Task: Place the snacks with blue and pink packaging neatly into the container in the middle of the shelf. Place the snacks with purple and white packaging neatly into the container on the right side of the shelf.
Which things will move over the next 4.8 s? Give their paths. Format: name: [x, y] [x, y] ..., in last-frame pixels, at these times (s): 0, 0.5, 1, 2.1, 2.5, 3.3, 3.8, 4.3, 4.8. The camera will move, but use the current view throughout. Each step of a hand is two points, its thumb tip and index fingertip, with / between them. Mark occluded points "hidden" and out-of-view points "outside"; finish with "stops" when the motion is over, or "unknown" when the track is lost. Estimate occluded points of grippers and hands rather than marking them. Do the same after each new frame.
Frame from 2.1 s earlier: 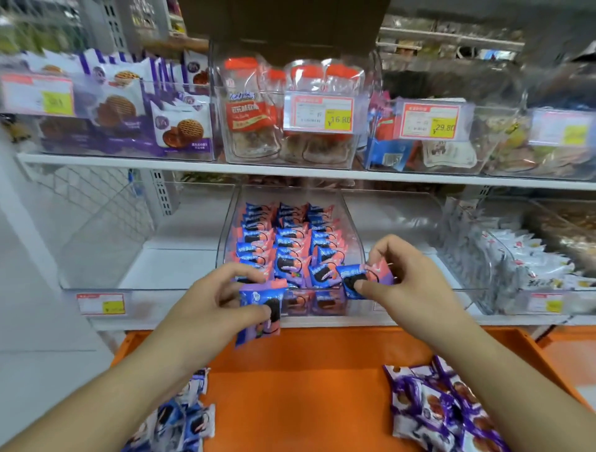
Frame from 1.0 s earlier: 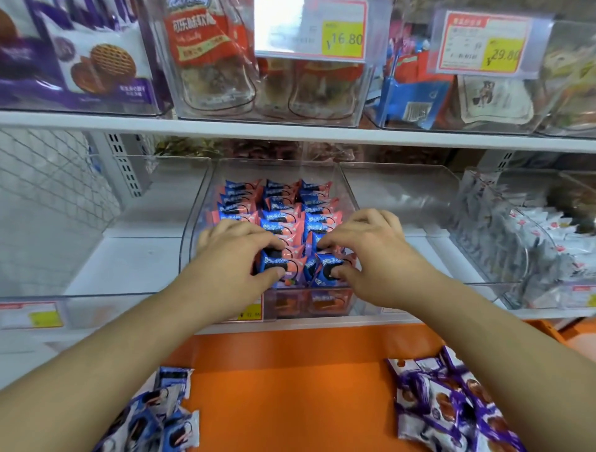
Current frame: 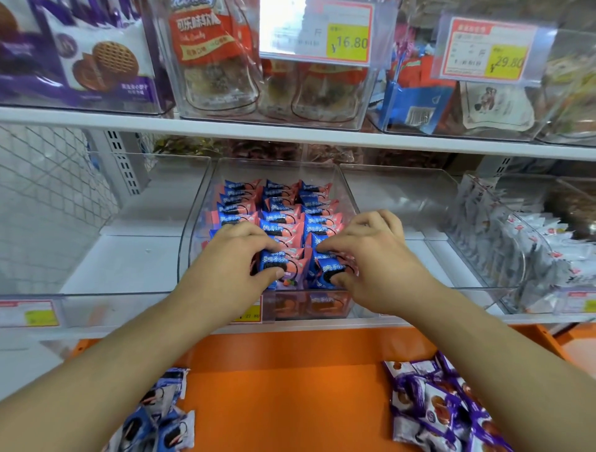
purple and white snack packet: hidden hidden hidden [485, 395] [493, 384] [569, 408] [376, 221] [354, 214] [354, 215]
purple and white snack packet: hidden hidden hidden [445, 413] [422, 410] [459, 390] [369, 237] [361, 248] [398, 228]
left hand: [284, 267]/[280, 243] [281, 270]/[276, 251] [316, 270]/[309, 247] [453, 432]/[441, 399] [430, 427]/[424, 411] [472, 404]/[455, 362] [372, 245]/[363, 233] [368, 261]/[360, 247] [403, 232]/[394, 223]
right hand: [331, 279]/[320, 246] [321, 272]/[318, 246] [357, 283]/[348, 247] [483, 414]/[483, 379] [493, 408]/[488, 363] [573, 433]/[593, 377] [379, 225]/[378, 213] [355, 219]/[354, 208] [411, 227]/[400, 205]

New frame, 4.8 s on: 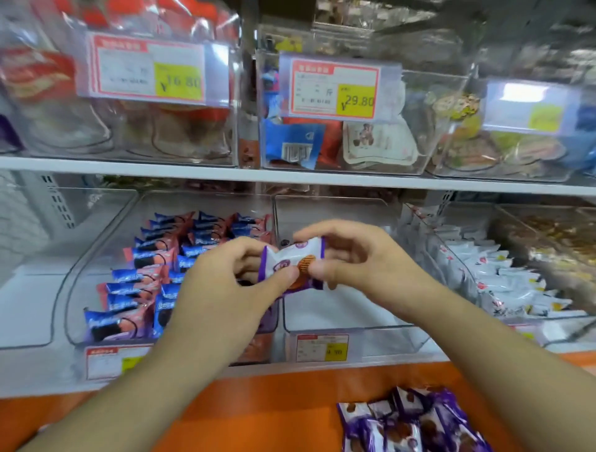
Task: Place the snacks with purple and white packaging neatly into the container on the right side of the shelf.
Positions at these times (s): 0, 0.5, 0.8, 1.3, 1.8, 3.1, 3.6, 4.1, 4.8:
purple and white snack packet: [293, 266] [329, 249] [321, 245] [322, 247] [327, 249] stops
purple and white snack packet: hidden hidden hidden hidden hidden [371, 425] outside outside [111, 408]
purple and white snack packet: hidden hidden hidden hidden hidden [409, 422] outside [187, 410] [221, 427]
left hand: [296, 270]/[286, 261] [301, 282]/[289, 244] [295, 290]/[286, 257] [296, 290]/[288, 256] [329, 313]/[322, 265] [381, 442]/[371, 412] outside/[317, 451] [89, 397]/[132, 440] [120, 449]/[127, 351]
right hand: [308, 265]/[300, 241] [335, 254]/[333, 242] [328, 249]/[325, 237] [331, 245]/[329, 232] [365, 303]/[361, 279] [412, 436]/[408, 406] outside/[399, 402] outside/[189, 370] outside/[217, 355]

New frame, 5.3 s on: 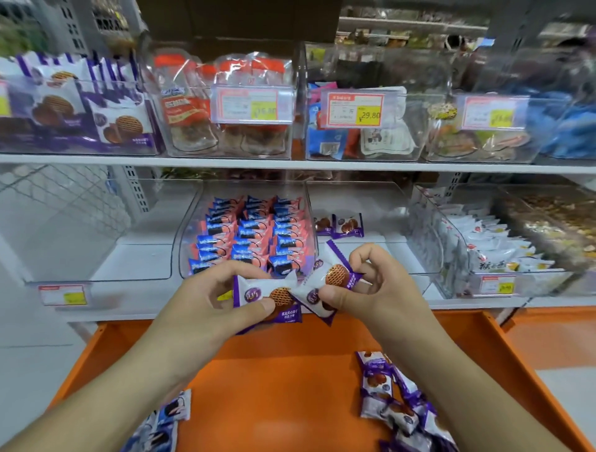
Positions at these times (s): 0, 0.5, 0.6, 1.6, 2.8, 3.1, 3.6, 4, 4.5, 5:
purple and white snack packet: [268, 300] [373, 232] [378, 224] [378, 223] hidden hidden hidden hidden hidden hidden
purple and white snack packet: [328, 281] [423, 235] [429, 242] [429, 256] [372, 233] [368, 232] [378, 230] stops
purple and white snack packet: hidden hidden hidden hidden hidden hidden hidden hidden [436, 414] [434, 388]
purple and white snack packet: hidden hidden hidden hidden hidden hidden hidden hidden [404, 416] [387, 396]
left hand: [272, 307]/[270, 283] [372, 238]/[370, 225] [377, 228]/[375, 217] [373, 228]/[377, 207] [381, 224]/[377, 219] [378, 226]/[374, 220] [395, 215]/[387, 211] [412, 356]/[411, 350] [405, 423]/[412, 398] [398, 400]/[380, 383]
right hand: [323, 295]/[350, 276] [420, 230]/[437, 221] [429, 235]/[444, 228] [437, 247]/[453, 238] [433, 278]/[439, 238] [433, 273]/[437, 234] [436, 268]/[442, 232] [436, 330]/[425, 319] [434, 431]/[434, 404] [432, 415]/[428, 381]

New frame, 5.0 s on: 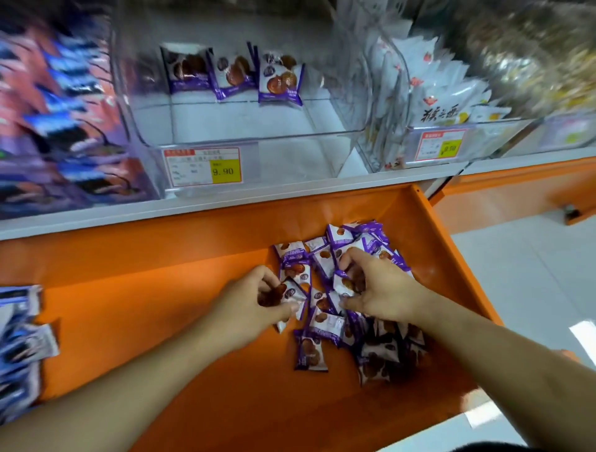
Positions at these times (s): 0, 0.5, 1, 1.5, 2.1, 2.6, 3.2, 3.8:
purple and white snack packet: [346, 282] outside outside outside [185, 59] [192, 75] [194, 85] [194, 85]
purple and white snack packet: [290, 301] outside outside outside outside outside outside [259, 20]
left hand: [302, 305]/[282, 287] outside outside outside outside outside outside [261, 44]/outside
right hand: [342, 308]/[342, 273] outside unknown

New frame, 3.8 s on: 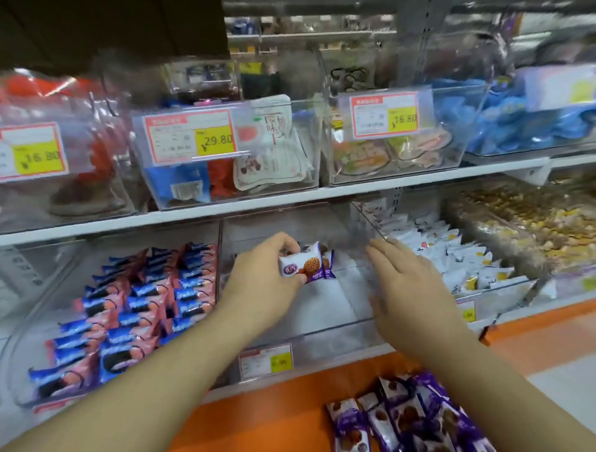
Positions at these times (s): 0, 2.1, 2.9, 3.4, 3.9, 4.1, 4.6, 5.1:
purple and white snack packet: [303, 264] [289, 268] stops
purple and white snack packet: hidden outside [293, 435] [193, 382] [263, 285] [263, 279] [259, 281] [256, 283]
purple and white snack packet: hidden outside [246, 445] [84, 419] [132, 360] [145, 360] [164, 369] [266, 295]
left hand: [305, 278]/[297, 255] outside outside/[243, 433] [116, 417]/[98, 381] [130, 387]/[133, 333] [151, 381]/[135, 332] [169, 384]/[154, 348] [221, 360]/[205, 286]
right hand: [375, 307]/[369, 254] outside/[429, 445] outside/[276, 414] [193, 391]/[181, 369] [257, 292]/[254, 279] [257, 286]/[251, 271] [198, 317]/[186, 306] [282, 296]/[283, 286]

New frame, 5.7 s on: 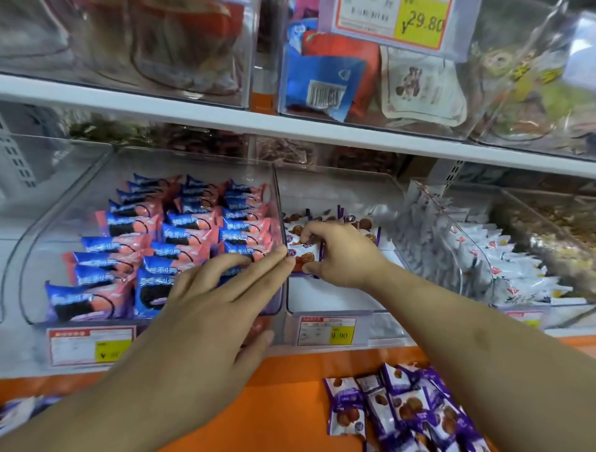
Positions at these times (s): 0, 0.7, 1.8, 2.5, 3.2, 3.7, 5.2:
purple and white snack packet: [304, 255] [303, 249] [302, 282] stops
purple and white snack packet: hidden hidden [416, 411] [409, 412] [433, 450] [410, 336] [332, 234]
purple and white snack packet: [343, 390] [343, 390] [343, 390] [343, 413] outside [239, 383] [267, 312]
left hand: [277, 338]/[292, 251] [285, 332]/[294, 249] [344, 432]/[351, 388] [338, 406]/[346, 402] outside/[338, 420] [255, 418]/[239, 339] [256, 318]/[251, 287]
right hand: [301, 271]/[304, 241] [302, 266]/[303, 228] [427, 431]/[415, 386] [421, 431]/[410, 404] outside/[441, 390] [401, 349]/[419, 313] [315, 305]/[305, 270]

